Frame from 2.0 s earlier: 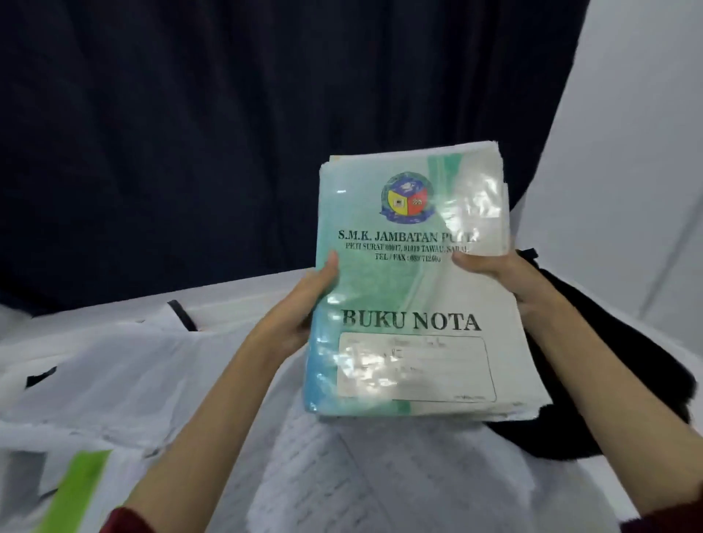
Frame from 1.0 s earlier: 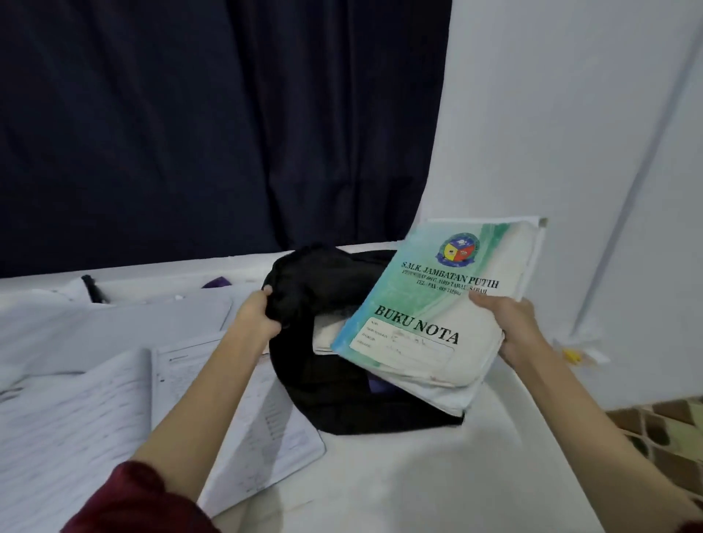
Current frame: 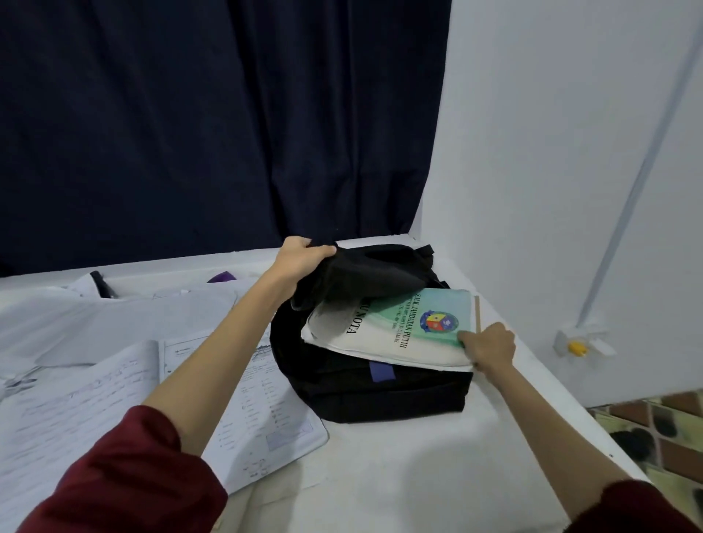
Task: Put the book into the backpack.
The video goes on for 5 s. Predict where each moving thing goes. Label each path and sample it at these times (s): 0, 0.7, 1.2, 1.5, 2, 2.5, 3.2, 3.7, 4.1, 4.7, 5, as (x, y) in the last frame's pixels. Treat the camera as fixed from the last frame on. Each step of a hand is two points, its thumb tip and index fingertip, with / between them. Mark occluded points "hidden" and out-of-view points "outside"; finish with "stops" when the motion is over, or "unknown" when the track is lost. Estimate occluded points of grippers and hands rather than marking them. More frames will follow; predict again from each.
green-covered Buku Nota notebook bundle: (390, 327) (379, 312) (373, 303) (370, 304) (370, 306) (334, 307) stops
black backpack: (368, 346) (374, 314) (376, 290) (372, 285) (374, 288) (348, 310) (142, 281) stops
blue-covered Buku Nota notebook: (154, 412) (154, 412) (154, 412) (154, 412) (154, 412) (154, 412) (154, 412) (133, 431) (53, 390) (47, 377) (152, 377)
left hand: (337, 247)/(333, 256) (345, 190)/(349, 183) (351, 169)/(356, 162) (349, 174)/(354, 166) (352, 186)/(355, 176) (316, 265)/(324, 249) (15, 408)/(3, 403) (19, 409)/(0, 412) outside (49, 284)/(66, 271) (158, 281)/(178, 283)
right hand: (459, 335)/(480, 341) (439, 324)/(435, 318) (363, 326)/(360, 327) (355, 328)/(356, 333) (358, 328)/(358, 347) (326, 223)/(330, 243) (88, 359)/(97, 350) (95, 374)/(111, 366) (40, 292)/(53, 294) (84, 262)/(88, 297) (138, 266)/(153, 294)

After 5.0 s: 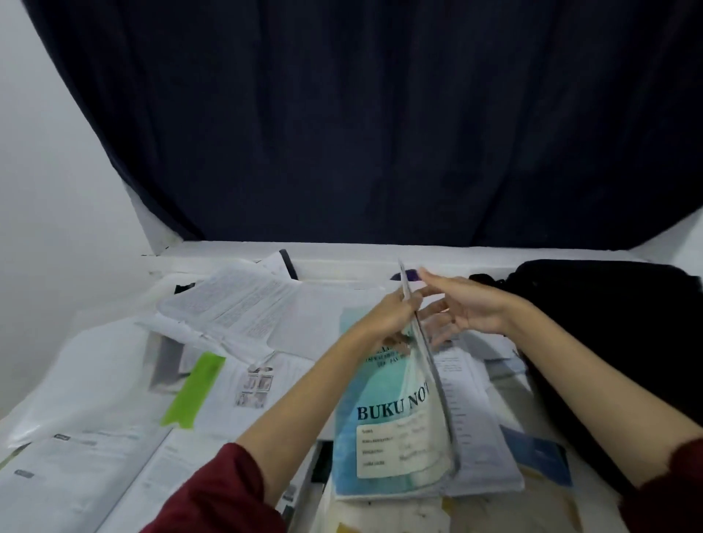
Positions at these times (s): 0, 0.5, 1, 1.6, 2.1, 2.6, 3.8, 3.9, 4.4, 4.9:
black backpack: (615, 346) (615, 346) (615, 346) (615, 346) (615, 346) (615, 346) outside outside outside outside
blue-covered Buku Nota notebook: (406, 401) (414, 397) (390, 235) (385, 267) (396, 266) (660, 280) outside outside outside outside
left hand: (421, 289)/(423, 291) (361, 339)/(332, 340) (336, 201)/(330, 191) (358, 266)/(349, 257) (366, 267)/(359, 261) (513, 267)/(563, 290) (620, 245)/(623, 264) (612, 228)/(599, 239) outside outside/(691, 232)
right hand: (413, 271)/(406, 302) (431, 343)/(456, 339) (439, 200)/(441, 190) (407, 259)/(419, 259) (421, 283)/(429, 266) outside outside outside outside outside

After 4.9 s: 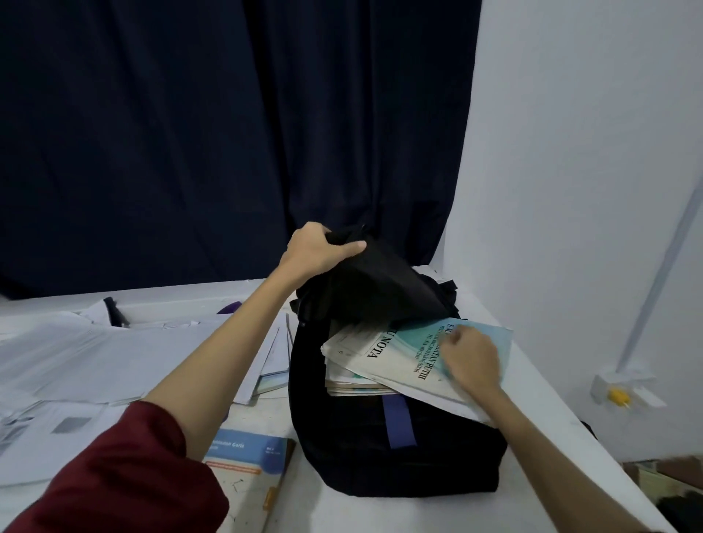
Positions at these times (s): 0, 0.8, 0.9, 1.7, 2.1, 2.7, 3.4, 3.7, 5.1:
black backpack: (393, 379) (402, 348) (403, 343) (402, 345) (403, 350) (391, 370) (255, 324) stops
blue-covered Buku Nota notebook: (417, 360) (411, 344) (403, 342) (382, 344) (380, 344) (399, 359) hidden hidden hidden
stack of printed and loose white papers: (71, 363) (71, 363) (71, 363) (71, 363) (71, 363) (71, 363) (71, 363) (148, 370) (114, 301)
left hand: (363, 240)/(342, 250) (366, 191)/(354, 218) (366, 185)/(358, 214) (368, 198)/(361, 222) (371, 205)/(369, 227) (259, 317)/(264, 324) outside outside outside
right hand: (446, 339)/(445, 350) (437, 360)/(451, 349) (412, 361)/(430, 356) (395, 372)/(419, 377) (393, 371)/(400, 353) (300, 294)/(305, 293) (131, 397)/(120, 374) (135, 388)/(136, 385) (47, 291)/(65, 285)

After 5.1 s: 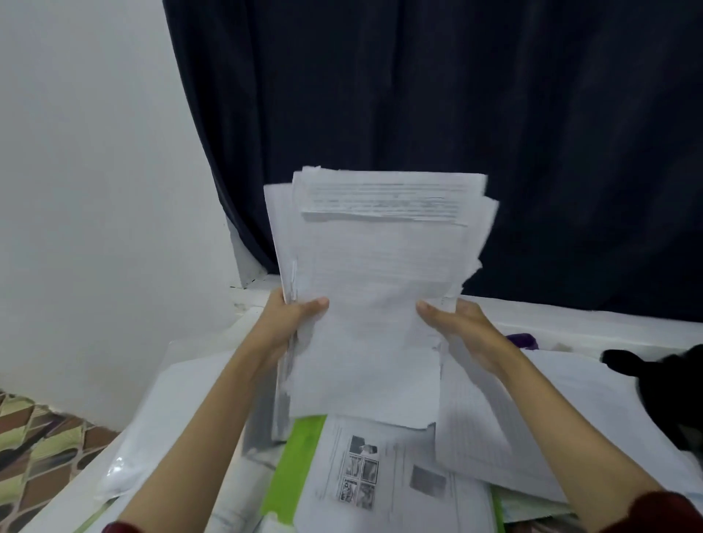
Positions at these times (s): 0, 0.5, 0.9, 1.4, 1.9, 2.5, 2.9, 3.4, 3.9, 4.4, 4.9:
stack of printed and loose white papers: (373, 299) (397, 312) (407, 314) (413, 308) (414, 312) (400, 427) (400, 403) stops
stack of lined white paper: (560, 423) (560, 423) (560, 423) (560, 423) (560, 423) (560, 423) (563, 430) (557, 430) (551, 433) (547, 432) (559, 347)
left hand: (332, 302)/(324, 294) (373, 311)/(358, 294) (374, 294)/(366, 286) (369, 285)/(375, 276) (378, 329)/(377, 317) (366, 405)/(357, 381) (363, 382)/(344, 324) (545, 396)/(522, 355) (540, 380)/(497, 353) (547, 362)/(518, 338) (591, 268)/(574, 259)
right hand: (416, 306)/(413, 296) (430, 302)/(439, 289) (470, 293)/(475, 293) (475, 302)/(484, 330) (465, 326)/(467, 306) (453, 407)/(455, 399) (616, 424)/(636, 449) (630, 450)/(690, 462) (671, 444)/(700, 425) (687, 462)/(695, 448) (680, 385)/(648, 404)

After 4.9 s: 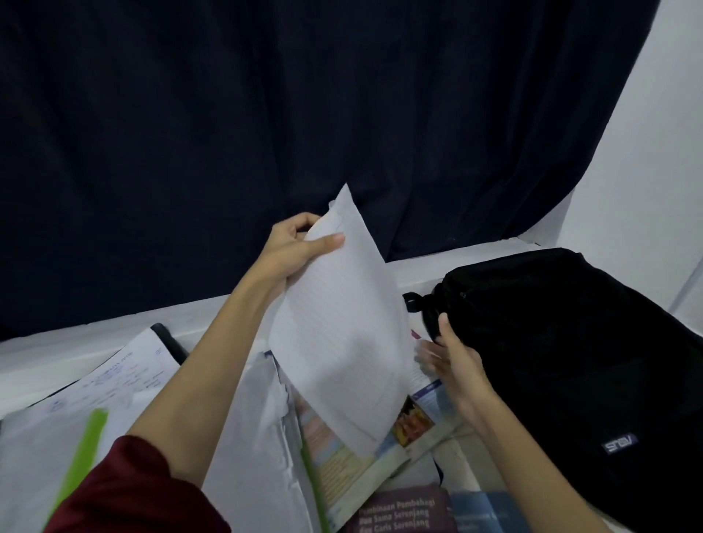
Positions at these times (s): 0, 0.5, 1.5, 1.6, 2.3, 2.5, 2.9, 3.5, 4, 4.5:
stack of lined white paper: (343, 324) (367, 289) (399, 249) (402, 274) (432, 276) (431, 272) (431, 280) (358, 294) outside (221, 518)
left hand: (348, 238)/(333, 232) (329, 295)/(328, 260) (357, 260)/(352, 261) (360, 278)/(354, 280) (379, 246)/(383, 255) (379, 247)/(381, 257) (380, 271)/(379, 279) (303, 258)/(307, 275) (108, 515)/(100, 532) (161, 479)/(160, 441)
right hand: (436, 319)/(423, 341) (415, 246)/(425, 226) (447, 236)/(472, 225) (450, 261)/(459, 250) (467, 267)/(475, 261) (464, 264)/(472, 259) (471, 280)/(474, 275) (424, 259)/(414, 266) (268, 426)/(279, 400) (279, 421)/(305, 391)

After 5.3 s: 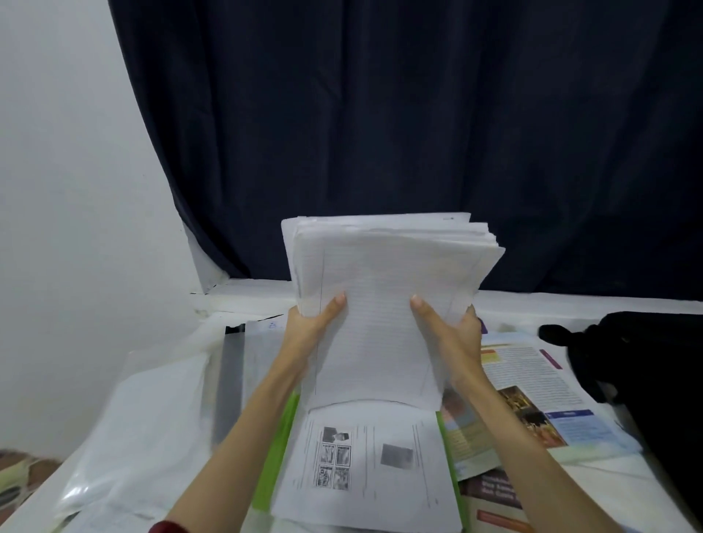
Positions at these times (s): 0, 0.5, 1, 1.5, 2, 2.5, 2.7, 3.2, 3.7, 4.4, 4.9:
stack of printed and loose white papers: (384, 313) (383, 310) (385, 299) (390, 302) hidden hidden hidden hidden hidden hidden hidden
stack of lined white paper: (384, 319) (380, 314) (385, 307) (387, 310) (377, 414) (365, 470) (357, 481) (307, 507) (307, 507) (380, 440) (401, 308)
green file folder with clear cover: (291, 451) (291, 451) (291, 451) (291, 451) (291, 451) (291, 451) (291, 451) (259, 429) (284, 472) (369, 436) (391, 297)
left hand: (355, 294)/(345, 291) (346, 265)/(340, 262) (352, 261)/(346, 267) (352, 315)/(354, 319) (331, 336)/(310, 340) (331, 397)/(303, 415) (313, 404)/(290, 408) (191, 427)/(141, 411) (322, 351)/(346, 358) (334, 392)/(311, 382) (350, 314)/(342, 312)
right hand: (413, 296)/(431, 287) (424, 287)/(445, 273) (420, 277)/(444, 272) (441, 313)/(447, 302) (438, 347)/(435, 348) (429, 396)/(438, 394) (419, 397)/(434, 381) (277, 408)/(278, 418) (368, 297)/(354, 329) (411, 389)/(437, 380) (447, 298)/(434, 288)

